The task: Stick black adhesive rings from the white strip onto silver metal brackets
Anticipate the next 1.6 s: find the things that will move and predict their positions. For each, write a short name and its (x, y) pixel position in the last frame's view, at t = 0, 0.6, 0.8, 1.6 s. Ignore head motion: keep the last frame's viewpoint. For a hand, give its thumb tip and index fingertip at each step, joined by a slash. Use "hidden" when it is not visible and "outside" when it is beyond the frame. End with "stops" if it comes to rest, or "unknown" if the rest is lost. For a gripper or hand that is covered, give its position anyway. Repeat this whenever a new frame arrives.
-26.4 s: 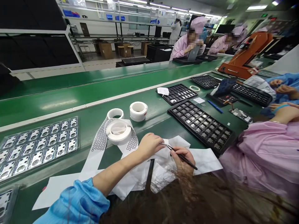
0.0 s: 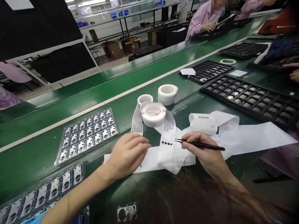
black tweezers: (200, 144) (182, 124) stops
right hand: (183, 142)/(189, 143) (172, 125)/(175, 127) stops

